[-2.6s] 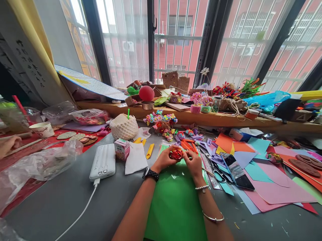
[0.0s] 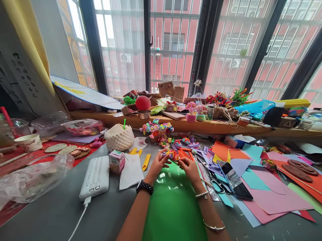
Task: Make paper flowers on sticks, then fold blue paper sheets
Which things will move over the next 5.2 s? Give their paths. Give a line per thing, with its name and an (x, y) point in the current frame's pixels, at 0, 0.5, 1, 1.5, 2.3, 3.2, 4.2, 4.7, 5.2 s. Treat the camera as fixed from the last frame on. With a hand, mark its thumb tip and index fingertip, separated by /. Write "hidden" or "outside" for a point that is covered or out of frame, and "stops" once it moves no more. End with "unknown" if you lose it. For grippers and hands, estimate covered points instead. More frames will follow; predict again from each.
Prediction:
red and yellow paper flower ball: (172, 155) (169, 158) (172, 159) (175, 158) (176, 161) (178, 177) (177, 181) stops
left hand: (170, 154)/(167, 149) (172, 157)/(169, 155) (171, 157)/(165, 148) (175, 164)/(178, 162) (176, 164)/(178, 165) (179, 168)/(177, 169) (178, 172)/(176, 171) (176, 171)/(174, 170) (176, 171)/(172, 170)
right hand: (178, 159)/(178, 162) (174, 164)/(174, 165) (177, 162)/(175, 169) (179, 160)/(178, 167) (179, 164)/(177, 162) (180, 167)/(180, 167) (177, 170)/(178, 169) (176, 169)/(177, 169) (175, 170)/(175, 170)

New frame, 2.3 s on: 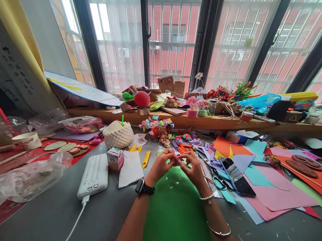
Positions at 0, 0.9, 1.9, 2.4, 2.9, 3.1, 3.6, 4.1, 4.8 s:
red and yellow paper flower ball: (176, 159) (178, 175) (177, 179) (176, 178) (176, 178) (176, 179) (175, 178) (175, 161) (173, 161)
left hand: (176, 161)/(178, 163) (180, 166)/(177, 167) (178, 170)/(176, 169) (176, 168)/(174, 168) (176, 169)/(172, 168) (175, 170)/(173, 169) (175, 169)/(171, 169) (171, 153)/(170, 152) (177, 160)/(176, 160)
right hand: (179, 162)/(177, 159) (180, 165)/(181, 165) (177, 168)/(178, 167) (176, 167)/(177, 167) (176, 168)/(176, 167) (176, 169)/(175, 168) (179, 170)/(175, 168) (179, 154)/(179, 154) (178, 157)/(177, 155)

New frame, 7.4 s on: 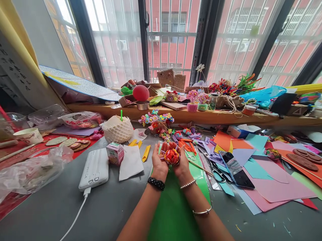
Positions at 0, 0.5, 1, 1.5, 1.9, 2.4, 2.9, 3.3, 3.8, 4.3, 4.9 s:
red and yellow paper flower ball: (172, 157) (175, 155) (173, 154) (172, 155) (174, 155) (173, 155) (173, 155) (165, 151) (170, 152) (170, 152) (169, 161)
left hand: (158, 145)/(162, 144) (160, 144)/(161, 141) (164, 140)/(165, 140) (167, 140)/(168, 139) (172, 142)/(171, 140) (171, 143)/(171, 140) (171, 144)/(171, 142) (162, 140)/(162, 138) (168, 139)/(167, 138) (169, 142)/(168, 141) (172, 153)/(173, 151)
right hand: (182, 145)/(174, 143) (184, 147)/(176, 142) (181, 147)/(174, 144) (185, 146)/(174, 138) (183, 146)/(174, 141) (183, 148)/(173, 141) (176, 143)/(172, 147) (177, 146)/(174, 150) (175, 146)/(176, 149) (177, 146)/(178, 147) (174, 153)/(174, 153)

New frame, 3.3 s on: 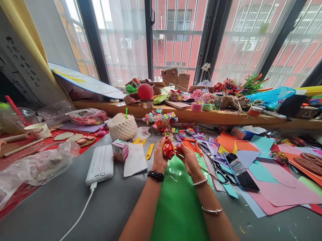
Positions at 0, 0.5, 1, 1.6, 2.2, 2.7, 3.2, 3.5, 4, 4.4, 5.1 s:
red and yellow paper flower ball: (169, 150) (174, 150) (174, 151) (173, 159) (171, 164) (171, 166) (170, 167) (170, 167) (169, 161) stops
left hand: (166, 139)/(166, 137) (172, 138)/(171, 136) (173, 141)/(172, 140) (176, 152)/(178, 150) (174, 155)/(174, 155) (175, 157)/(173, 156) (173, 157)/(171, 157) (172, 157)/(170, 157) (172, 153)/(172, 153) stops
right hand: (181, 145)/(178, 149) (180, 145)/(180, 148) (181, 145)/(182, 146) (178, 151)/(178, 151) (177, 155)/(175, 155) (175, 157)/(175, 156) (173, 158)/(176, 158) (173, 158)/(175, 159) (174, 155)/(174, 156) (174, 153)/(174, 155) (174, 153)/(174, 153)

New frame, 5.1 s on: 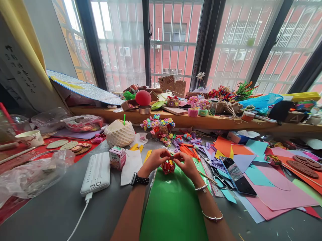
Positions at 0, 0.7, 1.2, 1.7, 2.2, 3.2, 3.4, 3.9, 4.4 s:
red and yellow paper flower ball: (168, 167) (168, 165) (168, 165) (169, 160) (167, 157) (171, 155) stops
left hand: (170, 158)/(171, 158) (171, 157)/(171, 158) (173, 158)/(173, 157) (174, 162)/(174, 150) (168, 156)/(169, 150) (170, 159)/(171, 157) stops
right hand: (173, 159)/(172, 159) (172, 159)/(173, 159) (172, 158)/(173, 159) (176, 157)/(176, 152) (174, 159)/(174, 158) stops

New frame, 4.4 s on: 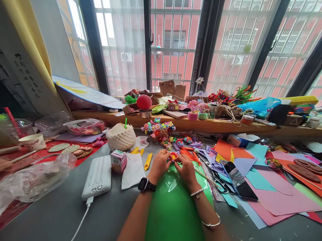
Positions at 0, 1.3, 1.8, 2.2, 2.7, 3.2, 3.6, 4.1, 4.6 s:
left hand: (170, 161)/(172, 160) (170, 162)/(171, 162) (170, 161)/(172, 161) (170, 160)/(172, 161) (171, 161)/(173, 162) (172, 160)/(174, 162) (173, 162)/(173, 161) (176, 159)/(172, 154) (174, 157)/(168, 150)

